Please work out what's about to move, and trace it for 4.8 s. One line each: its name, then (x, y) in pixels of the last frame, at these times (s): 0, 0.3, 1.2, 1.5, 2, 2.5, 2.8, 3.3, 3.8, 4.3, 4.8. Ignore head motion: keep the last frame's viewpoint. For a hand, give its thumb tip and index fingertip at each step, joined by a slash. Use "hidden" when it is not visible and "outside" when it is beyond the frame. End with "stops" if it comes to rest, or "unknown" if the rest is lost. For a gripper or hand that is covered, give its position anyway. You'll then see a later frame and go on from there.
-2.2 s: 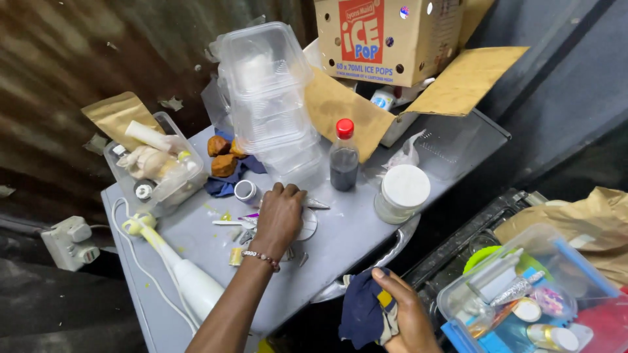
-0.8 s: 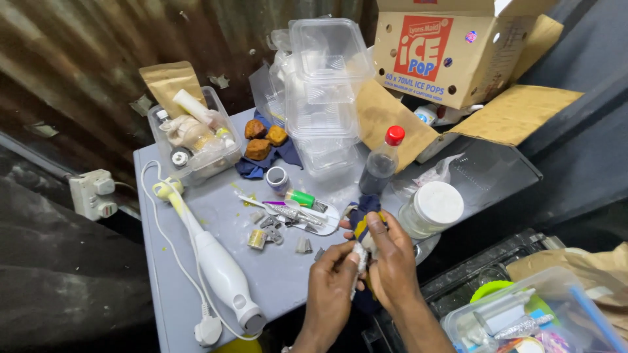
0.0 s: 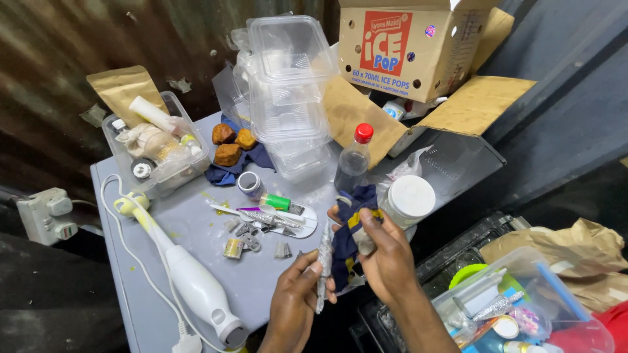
navy, yellow and grey cloth: (353, 230) (327, 237) (369, 265) (408, 282) (404, 288) (401, 294) (373, 300) (354, 283) (311, 255) (317, 268) (312, 262)
silver foil cone: (324, 263) (320, 284) (322, 243) (351, 237) (510, 295) (497, 310) stops
silver foil cone: (275, 220) (275, 220) (275, 220) (275, 220) (275, 220) (281, 223) (284, 225) (274, 219) (285, 241) (281, 251) (285, 246)
left hand: (322, 265)/(330, 249) (314, 258)/(317, 237) (343, 252)/(342, 239) (381, 251)/(377, 225) (544, 297)/(530, 276) (322, 225)/(321, 214) (284, 230)/(288, 227) (270, 205)/(271, 204) (296, 250)/(291, 242) (282, 248)/(287, 243) (295, 255)/(300, 246)
right hand: (358, 214)/(343, 210) (323, 247)/(313, 240) (359, 261)/(360, 263) (412, 266)/(407, 273) (428, 317)/(423, 309) (412, 281)/(396, 276) (382, 280)/(373, 281) (364, 265)/(351, 270) (300, 265)/(302, 267) (309, 268)/(305, 264) (298, 267)/(290, 247)

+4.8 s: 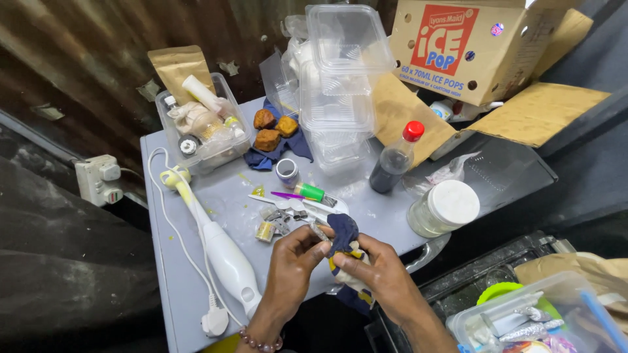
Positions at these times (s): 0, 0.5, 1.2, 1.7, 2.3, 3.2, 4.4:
navy, yellow and grey cloth: (346, 253) (372, 259) (378, 215) (427, 254) (392, 296) (379, 287) (374, 278)
silver foil cone: (320, 233) (314, 240) (353, 256) (384, 265) (602, 320) (535, 350) (535, 350)
green toothpick container: (309, 191) (309, 191) (309, 191) (309, 191) (309, 191) (316, 194) (373, 262)
left hand: (330, 244)/(335, 236) (308, 225)/(313, 197) (359, 254)/(362, 231) (384, 261)/(395, 257) (596, 311)/(590, 303) (307, 189)/(309, 195) (375, 271)/(393, 244)
right hand: (333, 255)/(324, 235) (377, 245)/(359, 232) (365, 216)/(368, 215) (443, 236)/(434, 230) outside/(417, 339) (385, 271)/(372, 267) (386, 229)/(373, 222)

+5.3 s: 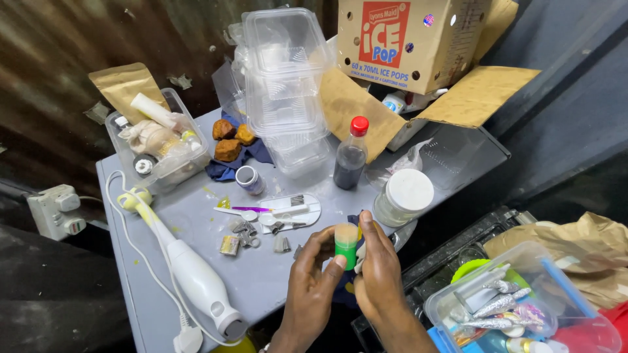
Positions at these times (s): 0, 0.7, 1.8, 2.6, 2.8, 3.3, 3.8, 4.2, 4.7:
navy, yellow and grey cloth: (351, 270) (348, 238) (360, 251) (355, 231) (340, 218) (353, 238) (378, 250) (421, 282) (392, 283)
green toothpick container: (345, 246) (325, 255) (327, 248) (332, 246) (334, 239) (334, 244) (370, 234) (418, 237) (553, 308)
left hand: (345, 257)/(342, 229) (334, 253)/(347, 245) (309, 241)/(333, 234) (317, 235)/(342, 243) (319, 230)/(341, 232) (327, 235)/(345, 235) (358, 231)/(366, 205) (428, 240)/(427, 235) (553, 314)/(517, 265)
right hand: (367, 214)/(354, 208) (331, 234)/(339, 237) (367, 222)/(352, 204) (356, 226)/(350, 227) (357, 211)/(334, 200) (337, 236)/(341, 220) (392, 238)/(369, 220) (430, 272)/(408, 261) (437, 313)/(428, 291)

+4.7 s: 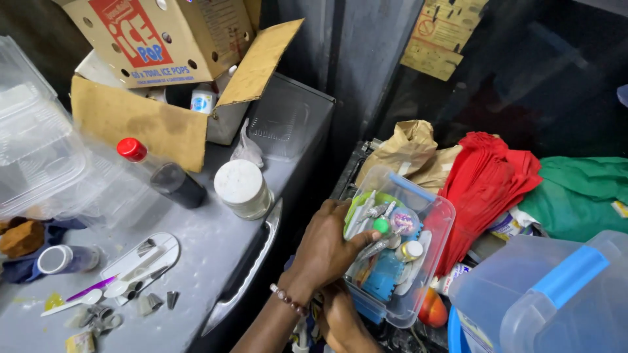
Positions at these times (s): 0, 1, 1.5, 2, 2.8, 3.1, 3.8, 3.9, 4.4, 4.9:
navy, yellow and grey cloth: (243, 289) (208, 315) (176, 331) (164, 333) (164, 337) (169, 337) (180, 326) (182, 314) (124, 269) (202, 272)
green toothpick container: (380, 227) (364, 253) stops
white plastic fondant smoother: (143, 263) (148, 254) (122, 244) (116, 250) (75, 263) (63, 260) (43, 287) (61, 291) (168, 299) (209, 281)
left hand: (379, 232)/(351, 202) (132, 264)/(131, 263) (105, 257)/(105, 251) (93, 260)/(103, 251) (53, 268)/(66, 254) (37, 267)/(49, 253) (19, 303)/(32, 279) (40, 310)/(52, 283) (153, 280)/(155, 247) (198, 284)/(188, 245)
right hand: (317, 277)/(303, 263) (206, 276)/(196, 281) (171, 293)/(157, 302) (151, 296)/(153, 294) (157, 301)/(147, 310) (164, 303)/(155, 311) (183, 288)/(166, 296) (191, 269)/(168, 272) (115, 278)/(119, 248) (166, 222)/(170, 223)

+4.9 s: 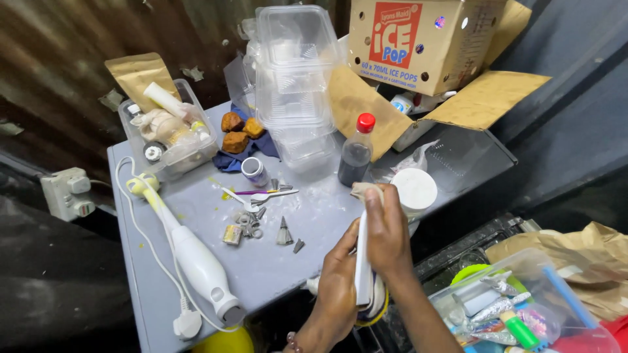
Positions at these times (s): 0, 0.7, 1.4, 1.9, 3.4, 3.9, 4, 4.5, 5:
navy, yellow and grey cloth: (371, 245) (351, 253) (389, 224) (347, 256) (323, 240) (336, 267) (360, 270) (347, 276) (344, 277)
white plastic fondant smoother: (364, 255) (335, 213) (363, 237) (317, 226) (326, 227) (314, 233) (306, 231) (319, 242) (320, 242)
left hand: (362, 252)/(364, 217) (331, 213)/(323, 183) (351, 224)/(328, 200) (296, 197)/(313, 196) (303, 197)/(329, 178) (280, 192)/(317, 177) (269, 188)/(307, 175) (300, 199)/(330, 184) (309, 199)/(336, 185)
right hand: (372, 191)/(363, 192) (360, 248)/(353, 221) (383, 206)/(382, 201) (341, 246)/(336, 231) (331, 257)/(313, 245) (349, 270)/(337, 279) (370, 265)/(357, 264) (323, 244)/(335, 258) (322, 245)/(336, 258)

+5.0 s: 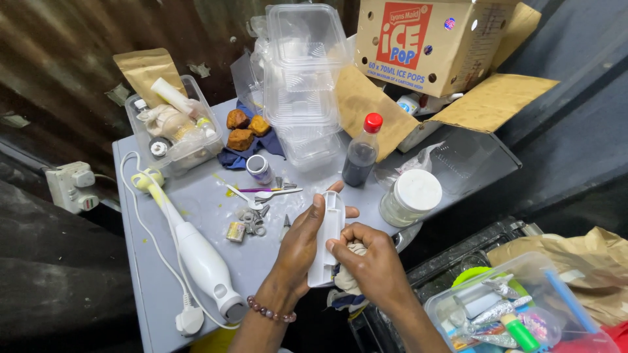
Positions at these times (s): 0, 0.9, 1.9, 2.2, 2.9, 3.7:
navy, yellow and grey cloth: (349, 275) (351, 274) (340, 246) (338, 252) (335, 266) (341, 280)
white plastic fondant smoother: (327, 239) (329, 238) (311, 220) (311, 213) (320, 215) (327, 221)
left hand: (317, 196)/(343, 183) (315, 204)/(348, 182) (283, 188)/(317, 169) (284, 181)/(315, 163) (293, 180)/(327, 165) (304, 184)/(338, 172)
right hand: (328, 242)/(342, 256) (327, 252)/(342, 263) (349, 256)/(335, 236) (343, 267)/(327, 239) (353, 274)/(325, 244) (352, 283)/(327, 265)

